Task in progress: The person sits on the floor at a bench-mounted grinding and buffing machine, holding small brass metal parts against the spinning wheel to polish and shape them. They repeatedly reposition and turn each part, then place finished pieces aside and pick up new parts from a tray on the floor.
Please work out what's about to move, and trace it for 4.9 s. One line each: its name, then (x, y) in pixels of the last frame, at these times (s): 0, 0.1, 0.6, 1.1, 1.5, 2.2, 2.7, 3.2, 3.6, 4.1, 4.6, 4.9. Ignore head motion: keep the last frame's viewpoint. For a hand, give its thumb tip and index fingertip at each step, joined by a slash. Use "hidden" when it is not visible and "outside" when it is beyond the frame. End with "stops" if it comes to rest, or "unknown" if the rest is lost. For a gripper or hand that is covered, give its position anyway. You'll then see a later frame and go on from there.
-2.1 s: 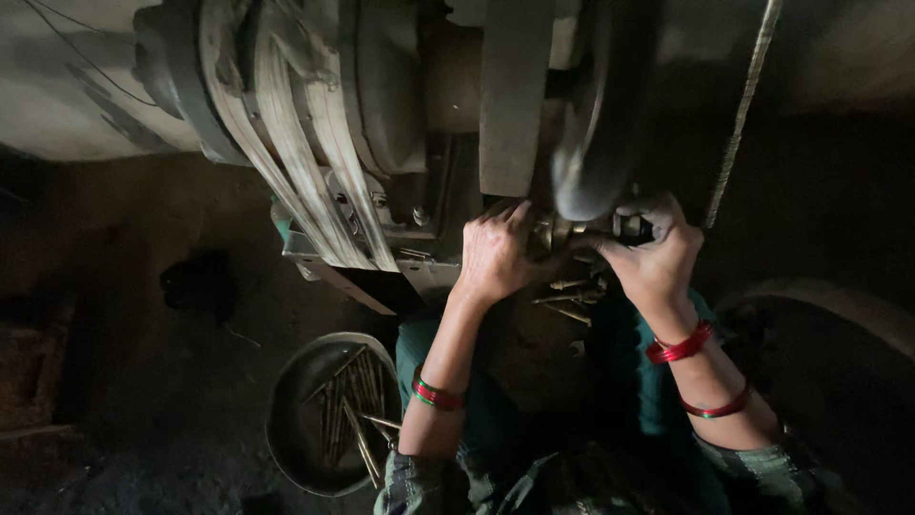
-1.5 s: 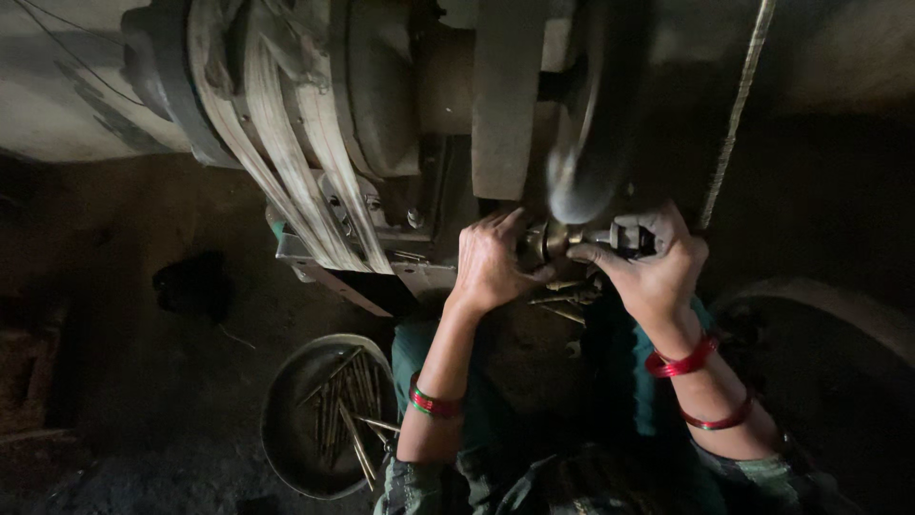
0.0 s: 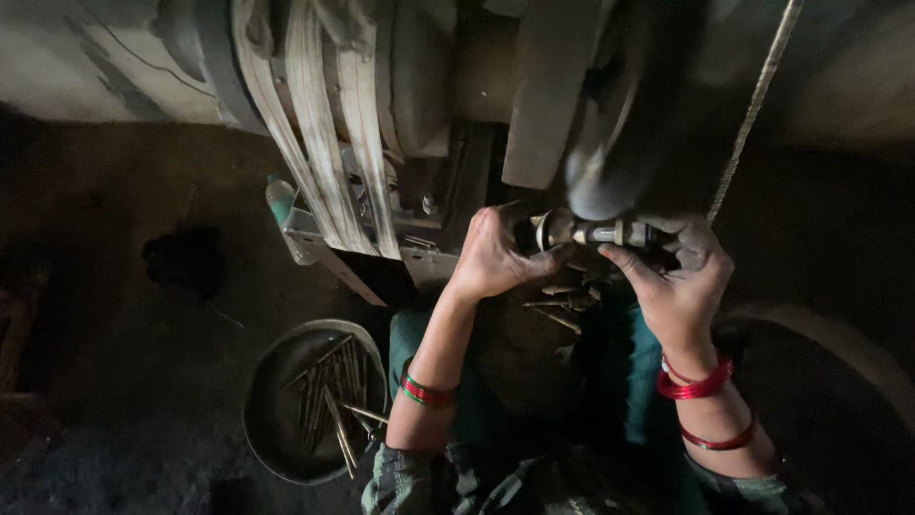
bell-shaped brass part: (558, 229) (559, 230) (557, 223) (555, 238) (564, 233) (559, 221) (565, 230) (563, 210) (557, 197) (566, 210) (569, 214) (566, 203)
left hand: (561, 253)/(554, 219) (569, 252)/(559, 214) (561, 245)/(558, 204) (564, 264)/(526, 213) (574, 261)/(526, 224) (572, 241)/(533, 205) (566, 264)/(528, 209) (543, 243)/(556, 189) (542, 230)/(540, 185) (549, 243)/(546, 196) (548, 247)/(538, 207) (550, 237)/(531, 200)
right hand: (606, 246)/(639, 224) (607, 251)/(645, 227) (600, 251)/(650, 226) (607, 246)/(641, 230) (615, 232)/(648, 229) (615, 213)/(631, 194) (619, 239)/(652, 224) (610, 255)/(654, 242) (606, 243)/(645, 235) (613, 257)/(656, 259) (613, 263)/(676, 266) (612, 252)/(659, 244)

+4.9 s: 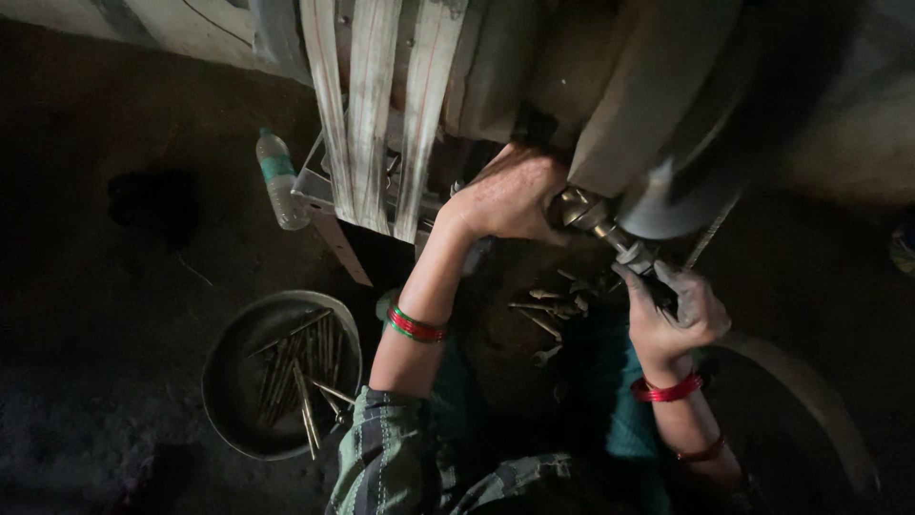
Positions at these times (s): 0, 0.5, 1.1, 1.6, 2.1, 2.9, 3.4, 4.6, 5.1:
bell-shaped brass part: (585, 212) (592, 223) (590, 217) (584, 205) (575, 280) (576, 314) (538, 332) (573, 499) (591, 452)
long steel bolt with nut: (626, 248) (632, 258) (632, 249) (629, 235) (627, 303) (623, 302) (570, 313) (544, 500) (548, 448)
left hand: (563, 243)/(550, 202) (570, 249)/(581, 208) (582, 245)/(596, 207) (576, 238)/(582, 192) (571, 291)/(547, 259) (561, 334)/(542, 285) (524, 396)/(539, 336) outside/(532, 488) (580, 482)/(545, 425)
right hand: (620, 268)/(669, 268) (625, 273)/(666, 285) (631, 265)/(670, 272) (632, 252)/(665, 256) (658, 318)/(674, 324) (616, 313)/(661, 286) (580, 344)/(569, 299) outside/(572, 473) (639, 447)/(613, 418)

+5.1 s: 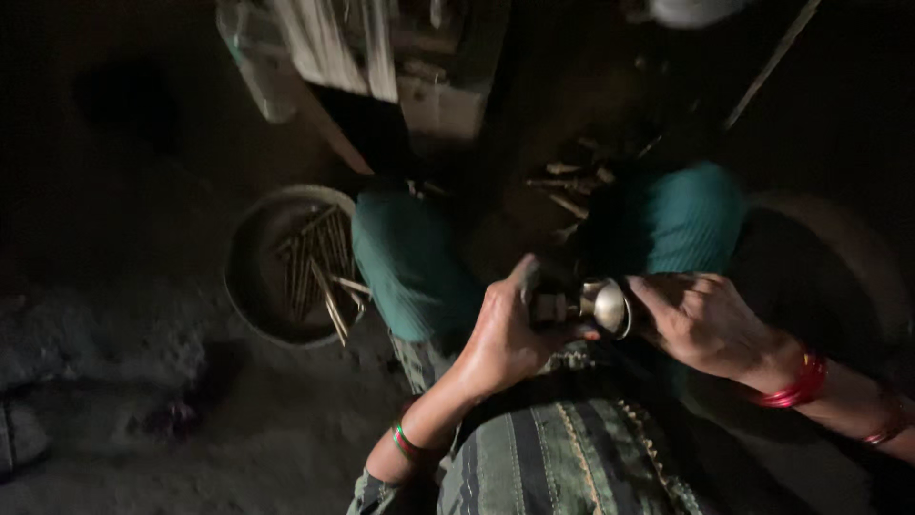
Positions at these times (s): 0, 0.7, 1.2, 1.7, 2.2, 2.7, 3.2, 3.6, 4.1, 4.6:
bell-shaped brass part: (608, 308) (688, 115) (690, 91) (706, 80) (698, 74) (695, 82) (686, 73) (677, 89) (668, 99) (671, 87)
long steel bolt with nut: (563, 308) (621, 142) (631, 113) (645, 103) (637, 95) (640, 100) (633, 75) (618, 83) (618, 71) (618, 59)
left hand: (594, 333)/(559, 282) (666, 160)/(590, 142) (678, 116)/(617, 97) (695, 101)/(624, 98) (673, 87)/(620, 77) (657, 102)/(618, 87) (639, 83)/(609, 59) (632, 108)/(585, 72) (608, 102)/(594, 39) (620, 83)/(593, 15)
right hand: (657, 302)/(632, 276) (769, 114)/(738, 74) (769, 93)/(747, 68) (781, 82)/(748, 34) (747, 81)/(726, 40) (736, 94)/(727, 46) (722, 71)/(719, 49) (718, 102)/(741, 87) (702, 99)/(726, 96) (708, 87)/(732, 75)

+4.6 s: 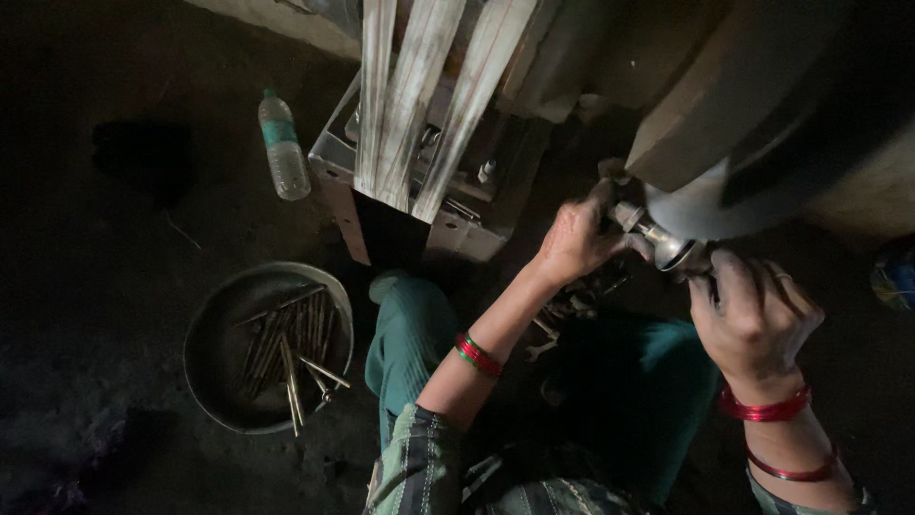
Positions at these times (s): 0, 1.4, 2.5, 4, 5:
bell-shaped brass part: (675, 250) (677, 264) (694, 248) (660, 253) (664, 247)
long steel bolt with nut: (638, 223) (630, 259) (645, 249) (619, 241) (626, 223)
left hand: (634, 238)/(620, 190) (620, 267)/(590, 252) (630, 251)/(619, 241) (638, 268)/(611, 230) (645, 239)/(625, 224)
right hand: (703, 257)/(720, 253) (705, 260)/(719, 255) (709, 241)/(726, 240) (672, 273)/(698, 272) (669, 264)/(666, 244)

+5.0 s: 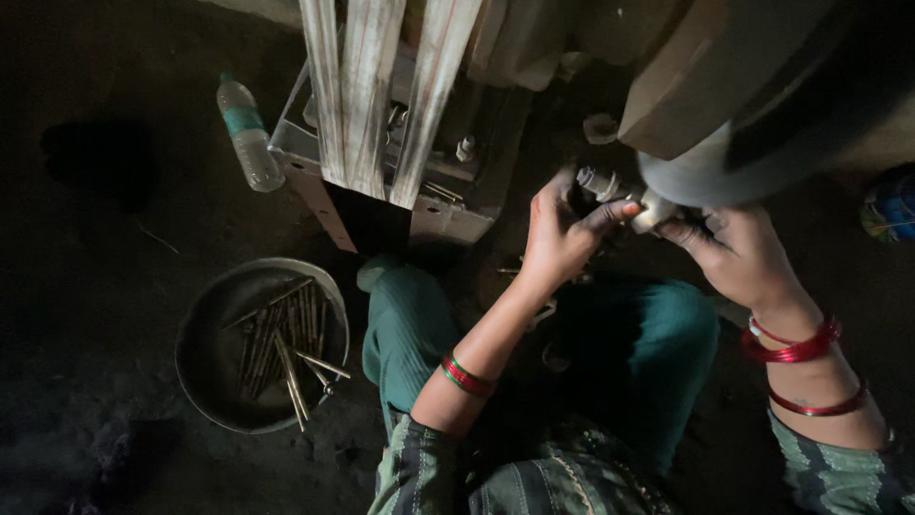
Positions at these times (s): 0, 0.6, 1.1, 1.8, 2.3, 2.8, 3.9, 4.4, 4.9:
bell-shaped brass part: (652, 212) (650, 214) (643, 212) (639, 201) (639, 208) (649, 214) (667, 300) (634, 347) (633, 378)
long steel bolt with nut: (610, 189) (608, 192) (602, 191) (605, 171) (604, 182) (612, 178) (616, 288) (596, 342) (660, 380)
left hand: (632, 205)/(610, 190) (628, 210)/(608, 191) (622, 209)/(601, 195) (613, 188)/(604, 187) (610, 192)/(597, 168) (624, 192)/(603, 155) (622, 335)/(615, 283) (609, 365)/(602, 335) (629, 419)/(629, 365)
right hand: (659, 229)/(654, 208) (657, 239)/(661, 216) (650, 238)/(646, 212) (681, 216)/(669, 224) (665, 218)/(660, 230) (683, 216)/(666, 234) (691, 318)/(723, 297) (692, 350)/(675, 334) (691, 382)/(686, 363)

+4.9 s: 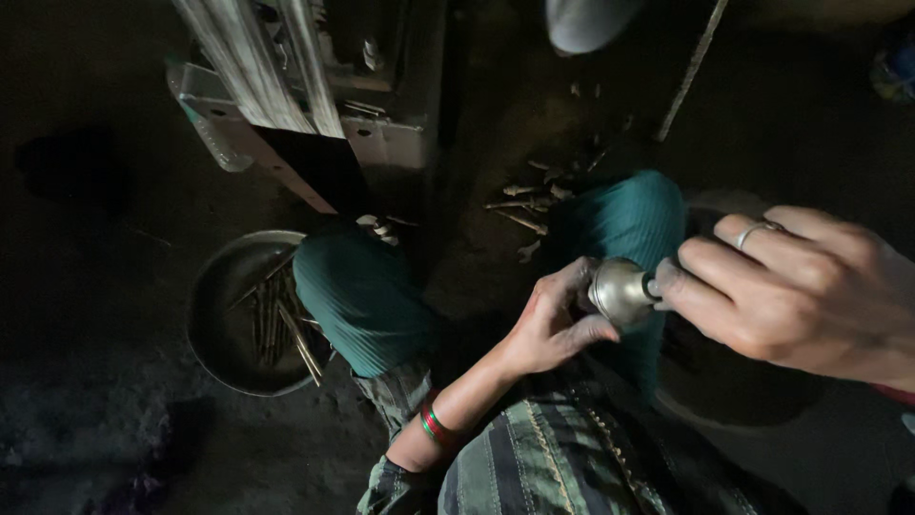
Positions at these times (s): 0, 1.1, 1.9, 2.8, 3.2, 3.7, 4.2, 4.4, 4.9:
bell-shaped brass part: (619, 292) (393, 318) (268, 348) hidden hidden hidden hidden hidden hidden
long steel bolt with nut: (652, 289) (354, 311) (523, 346) (506, 376) (374, 321) (370, 321) (439, 293) (506, 299) (550, 301)
dull bell-shaped brass part: hidden hidden hidden hidden hidden hidden (633, 290) (616, 311) (615, 324)
left hand: (621, 341)/(616, 280) (393, 347)/(396, 289) (224, 348)/(241, 320) (487, 407)/(490, 393) (401, 352)/(401, 350) (389, 314)/(387, 307) (454, 313)/(455, 289) (508, 305)/(482, 271) (552, 299)/(551, 269)
right hand: (687, 284)/(679, 263) (423, 325)/(418, 293) (547, 338)/(524, 339) (515, 379)/(501, 373) (673, 306)/(679, 305) (634, 247)/(639, 238) (643, 299)/(648, 285) (629, 335)/(618, 322) (593, 346)/(617, 345)

